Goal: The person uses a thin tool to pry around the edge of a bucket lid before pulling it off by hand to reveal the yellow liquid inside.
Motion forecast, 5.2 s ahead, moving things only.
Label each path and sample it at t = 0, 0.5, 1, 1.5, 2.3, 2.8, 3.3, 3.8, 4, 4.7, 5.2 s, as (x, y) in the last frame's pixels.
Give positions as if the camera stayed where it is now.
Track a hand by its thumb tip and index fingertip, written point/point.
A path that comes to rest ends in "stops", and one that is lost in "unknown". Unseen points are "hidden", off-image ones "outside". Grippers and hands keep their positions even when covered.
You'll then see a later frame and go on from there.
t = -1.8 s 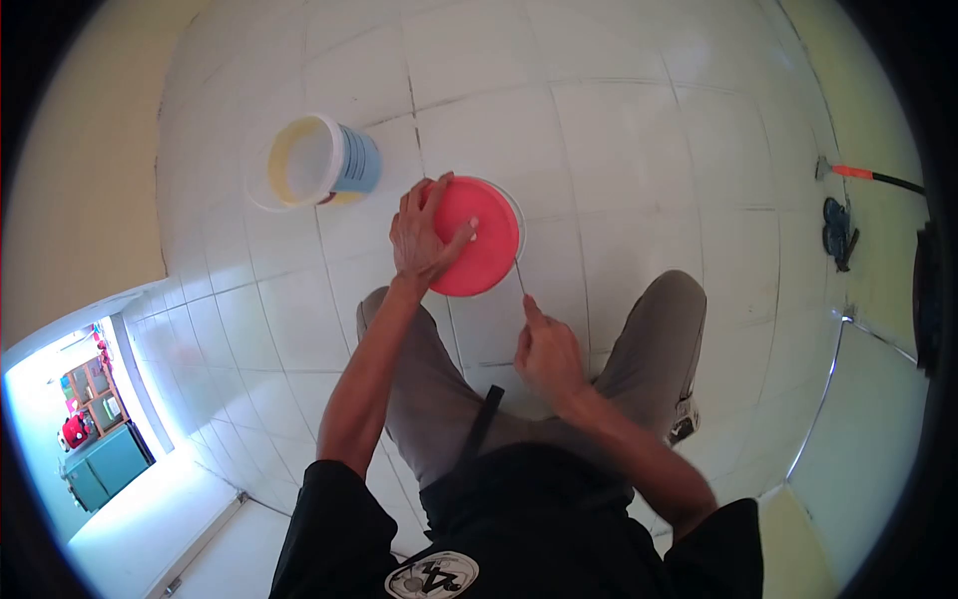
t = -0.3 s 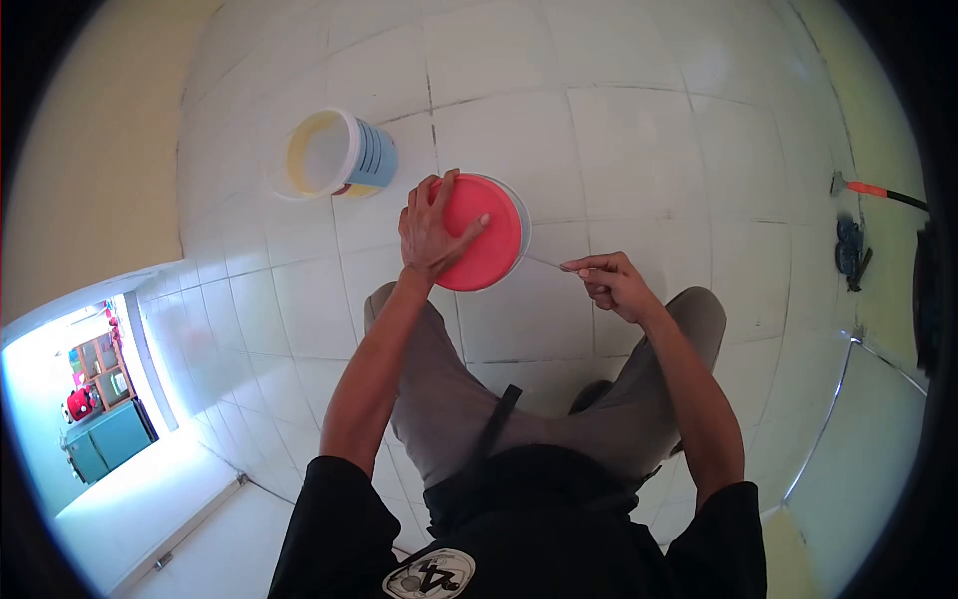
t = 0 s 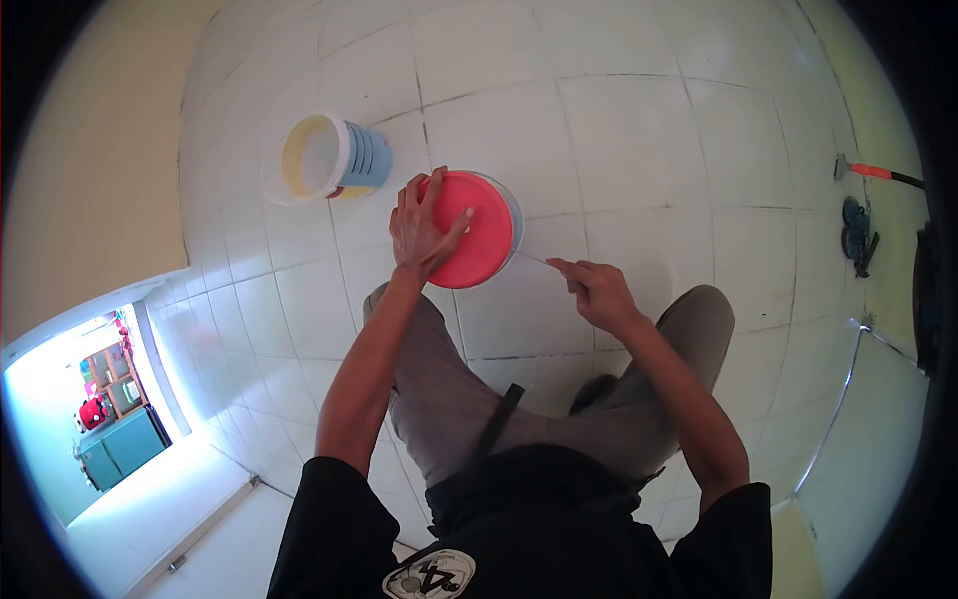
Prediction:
thin metal knife: (551, 264) (530, 266) (545, 260) (521, 247) (521, 242) (540, 250) (529, 238) (532, 261) (528, 245) (536, 243) (542, 247)
left hand: (471, 213)/(443, 170) (465, 208)/(440, 166) (470, 213)/(440, 169) (469, 213)/(439, 170) (469, 209)/(437, 168) (470, 208)/(436, 169) (473, 208)/(437, 168) (473, 206)/(435, 169) (477, 210)/(436, 169) (497, 230)/(434, 169) (493, 232)/(432, 173)
right hand: (570, 275)/(550, 262) (538, 269)/(524, 268) (552, 263)/(546, 269) (517, 237)/(525, 262) (520, 228)/(527, 248) (547, 240)/(554, 259) (526, 229)/(536, 250) (531, 255)/(534, 273) (524, 243)/(526, 252) (532, 243)/(535, 251) (538, 249)/(545, 259)

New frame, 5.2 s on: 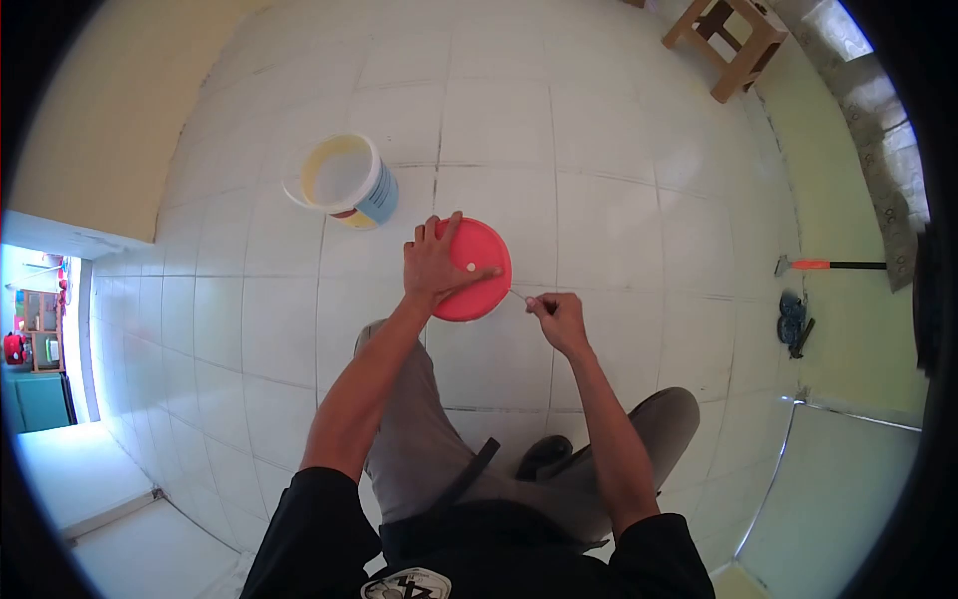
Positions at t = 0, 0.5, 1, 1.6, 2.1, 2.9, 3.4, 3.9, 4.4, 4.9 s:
thin metal knife: (530, 301) (515, 298) (531, 299) (517, 301) (511, 296) (532, 283) (517, 286) (531, 283) (519, 283) (533, 280)
right hand: (527, 302)/(530, 313) (512, 295)/(512, 306) (525, 296)/(531, 305) (515, 297)/(516, 312) (510, 295)/(508, 306) (529, 283)/(533, 291) (515, 282)/(514, 297) (530, 282)/(534, 289) (516, 279)/(521, 296) (533, 278)/(540, 286)

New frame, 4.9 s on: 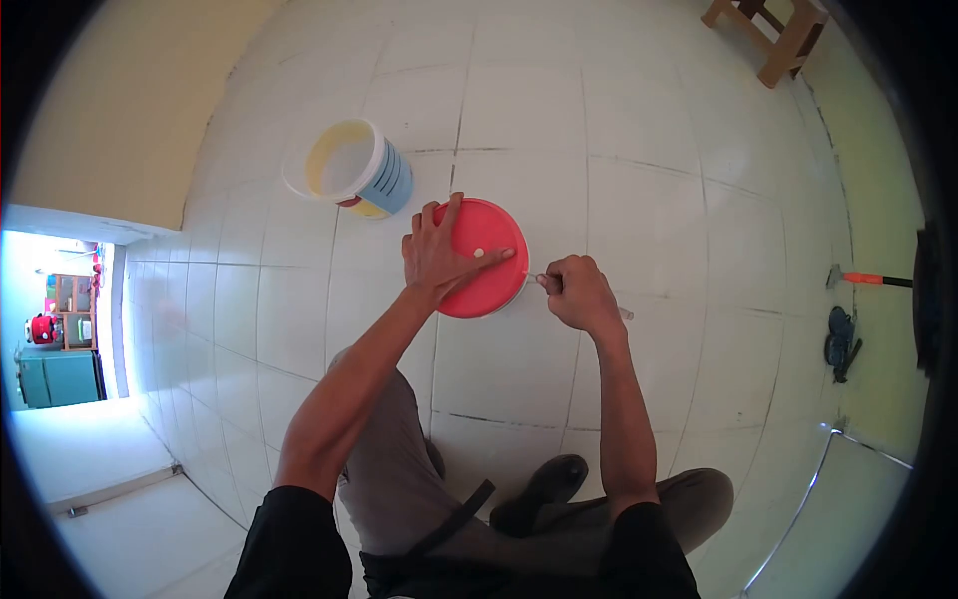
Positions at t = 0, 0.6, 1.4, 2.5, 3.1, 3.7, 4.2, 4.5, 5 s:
thin metal knife: (546, 282) (536, 283) (546, 281) (536, 277) (543, 279) (539, 286) (523, 291) (534, 290) (526, 299)
left hand: (508, 257)/(455, 198) (509, 265)/(456, 198) (512, 266)/(456, 195) (511, 263)/(457, 194) (510, 266)/(456, 195) (510, 305)/(469, 199) (501, 309)/(473, 203) stops
right hand: (546, 279)/(555, 288) (531, 277)/(538, 299) (541, 278)/(555, 296) (530, 275)/(537, 291) (542, 278)/(548, 284) (532, 282)/(538, 303) (524, 283)/(524, 301) (523, 287)/(533, 300) (529, 303)/(534, 306)

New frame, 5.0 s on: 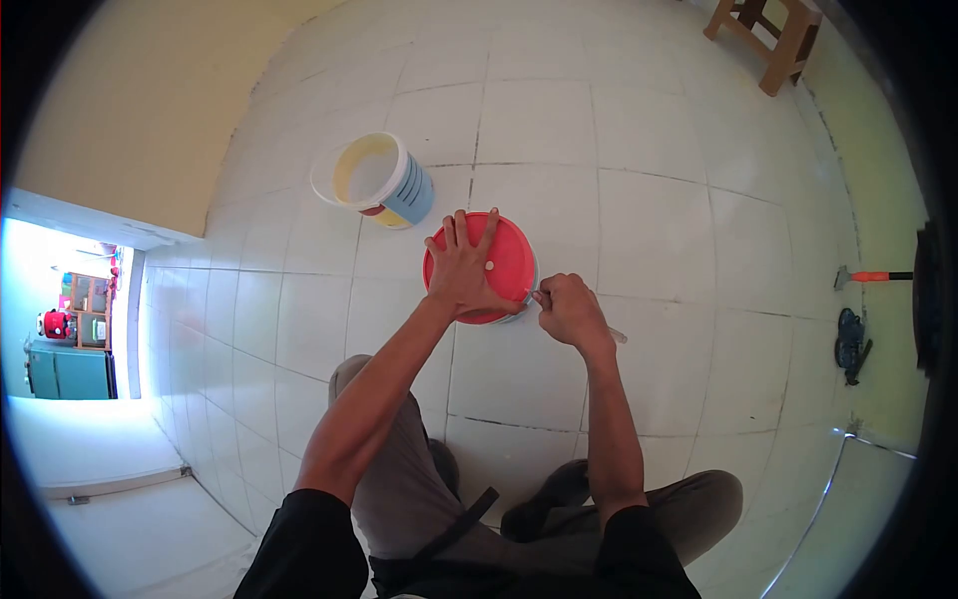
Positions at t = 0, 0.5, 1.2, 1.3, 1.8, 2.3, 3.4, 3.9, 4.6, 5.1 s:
thin metal knife: (540, 298) (538, 300) (531, 310) (535, 306) (531, 309) (535, 310) (528, 320) (531, 321) (525, 314) (531, 313)
left hand: (517, 310)/(491, 209) (518, 310)/(490, 211) (515, 315)/(492, 214) (515, 315)/(491, 214) (515, 312)/(492, 213) (507, 317)/(492, 216) (502, 324)/(497, 223) (500, 321)/(491, 221) (505, 320)/(499, 220) (503, 316)/(505, 224)
right hand: (543, 302)/(547, 304) (539, 302)/(543, 305) (527, 300)/(530, 318) (528, 303)/(534, 321) (533, 310)/(537, 312) (525, 304)/(532, 321) (527, 318)/(522, 328) stops

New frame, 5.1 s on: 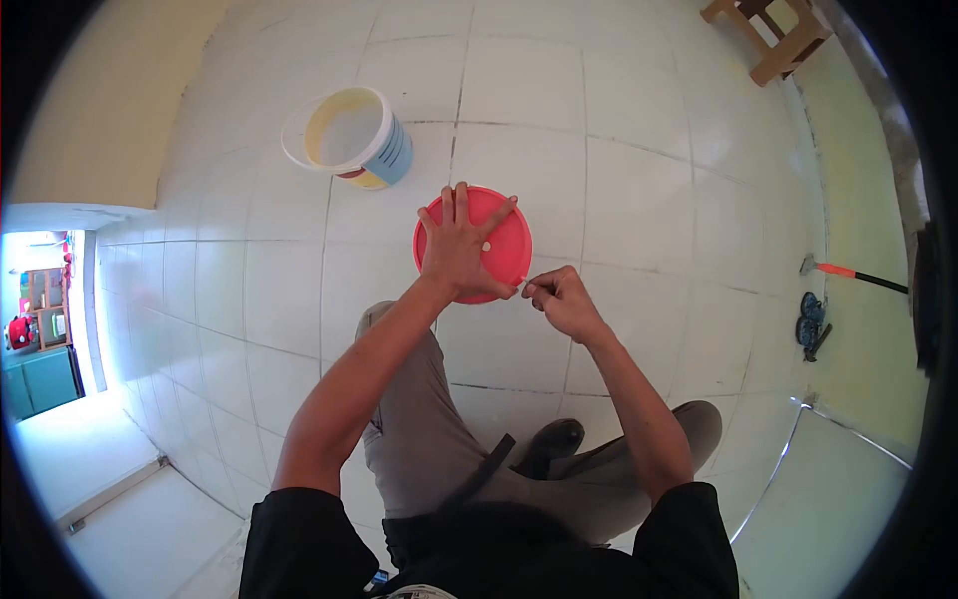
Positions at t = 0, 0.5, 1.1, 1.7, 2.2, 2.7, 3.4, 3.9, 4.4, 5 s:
thin metal knife: (534, 289) (535, 284) (561, 342) (567, 325) (598, 309) (546, 287) (550, 271) (539, 258) (545, 276) (553, 268)
left hand: (505, 292)/(511, 198) (509, 292)/(505, 194) (511, 294)/(509, 195) (476, 302)/(500, 199) (513, 300)/(488, 208) (521, 283)/(484, 203) (518, 287)/(489, 205) (516, 288)/(491, 202) (515, 290)/(490, 204) (521, 283)/(495, 200)
right hand: (529, 288)/(524, 298) (535, 283)/(534, 289) (560, 335)/(548, 321) (575, 338)/(567, 326) (608, 307)/(594, 313) (548, 281)/(542, 305) (548, 268)/(556, 291) (534, 262)/(545, 275) (542, 274)/(553, 292) (551, 267)/(569, 287)

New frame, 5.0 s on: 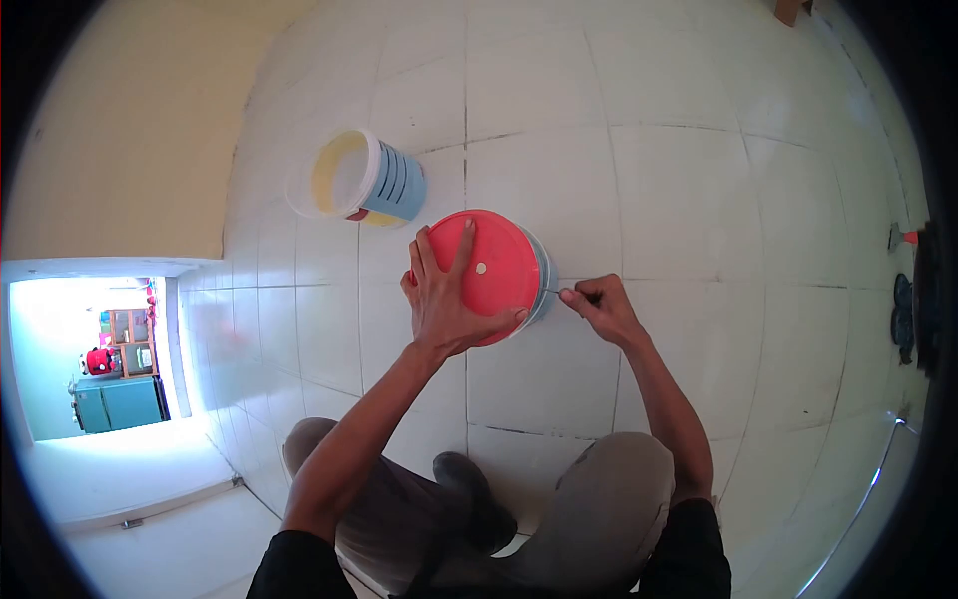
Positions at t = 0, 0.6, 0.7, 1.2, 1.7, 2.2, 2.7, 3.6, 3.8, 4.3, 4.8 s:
thin metal knife: (566, 292) (571, 283) (573, 285) (571, 291) (563, 294) (571, 267) (561, 291) (532, 292) (555, 301) (551, 309) (543, 316)
left hand: (519, 315)/(469, 222) (518, 317)/(471, 224) (520, 315)/(469, 222) (522, 320)/(466, 223) (517, 336)/(459, 227) (501, 343)/(462, 234) (500, 346)/(461, 238) (495, 342)/(457, 235) (492, 346)/(457, 239) (506, 344)/(461, 235) (487, 355)/(456, 247)
right hand: (561, 291)/(590, 314) (570, 283)/(613, 303) (572, 284)/(612, 309) (568, 289)/(605, 319) (558, 298)/(592, 311) (564, 272)/(599, 273) (557, 294)/(594, 307) (536, 309)/(556, 308) (557, 309)/(571, 310) (556, 313)/(556, 314) (549, 321)/(544, 316)

